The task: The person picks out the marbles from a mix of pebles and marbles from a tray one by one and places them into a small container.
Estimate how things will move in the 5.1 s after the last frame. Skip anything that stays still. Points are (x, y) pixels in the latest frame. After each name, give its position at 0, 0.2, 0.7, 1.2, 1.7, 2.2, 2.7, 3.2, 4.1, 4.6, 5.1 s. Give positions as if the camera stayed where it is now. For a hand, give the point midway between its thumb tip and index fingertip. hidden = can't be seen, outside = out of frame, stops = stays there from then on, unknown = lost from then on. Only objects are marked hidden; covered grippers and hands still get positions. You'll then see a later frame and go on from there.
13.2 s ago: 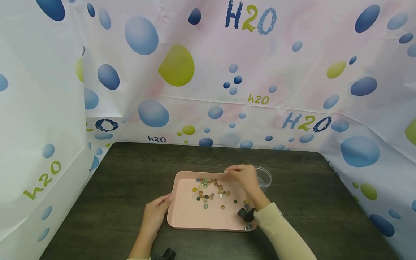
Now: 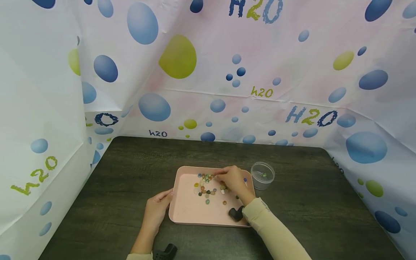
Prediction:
translucent glass marble: hidden hidden (214, 179) (213, 179) (215, 177) (223, 171) (244, 165) (261, 165) (261, 168) (261, 167) hidden
right hand: (214, 176) (214, 176) (212, 178) (212, 178) (213, 176) (221, 169) (243, 163) (260, 163) (262, 165) (262, 165) (258, 160)

